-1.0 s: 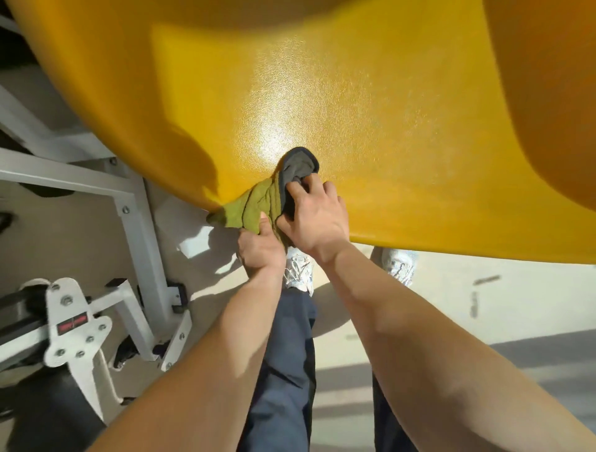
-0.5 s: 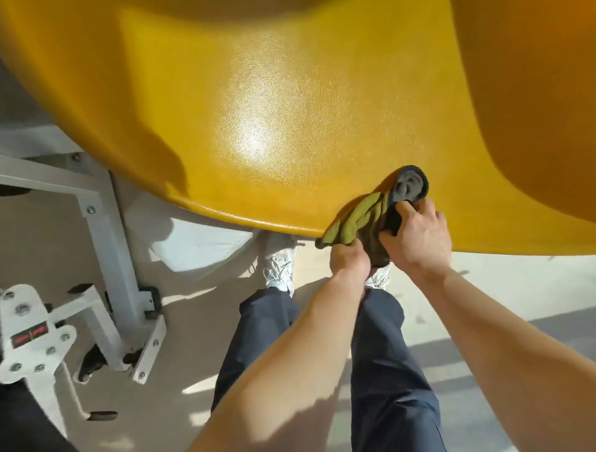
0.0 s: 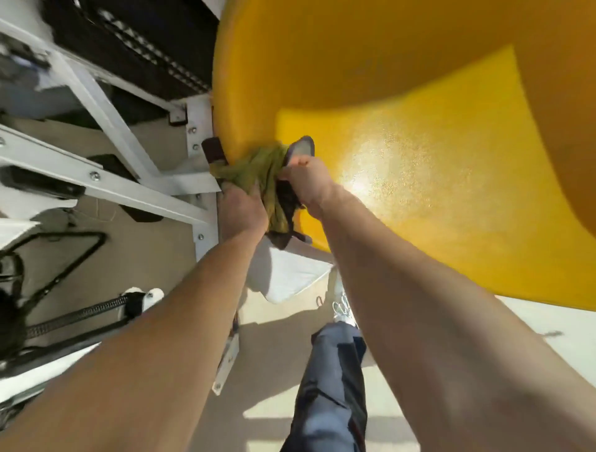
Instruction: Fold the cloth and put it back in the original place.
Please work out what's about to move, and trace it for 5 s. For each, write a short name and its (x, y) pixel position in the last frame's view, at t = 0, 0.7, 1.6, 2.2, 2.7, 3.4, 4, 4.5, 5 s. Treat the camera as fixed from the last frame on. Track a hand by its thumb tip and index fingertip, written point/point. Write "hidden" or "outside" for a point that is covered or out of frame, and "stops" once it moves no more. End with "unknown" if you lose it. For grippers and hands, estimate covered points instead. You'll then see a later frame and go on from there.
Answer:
green and gray cloth: (268, 182) (414, 182) hidden hidden hidden hidden (590, 199) (466, 198) (461, 200)
left hand: (250, 179)/(236, 184) (326, 119)/(273, 123) unknown
right hand: (279, 181)/(285, 182) (577, 88)/outside unknown

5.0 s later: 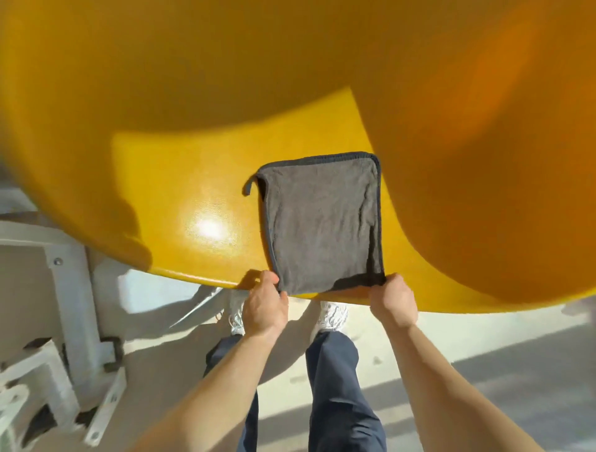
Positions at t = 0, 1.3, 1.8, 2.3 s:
green and gray cloth: (322, 224) (323, 190) (296, 224) (175, 358)
left hand: (285, 290)/(278, 281) (284, 189)/(260, 176) (294, 208)/(291, 211) (143, 367)/(154, 342)
right hand: (381, 287)/(386, 287) (361, 183)/(386, 184) (300, 236)/(301, 225) (179, 329)/(180, 331)

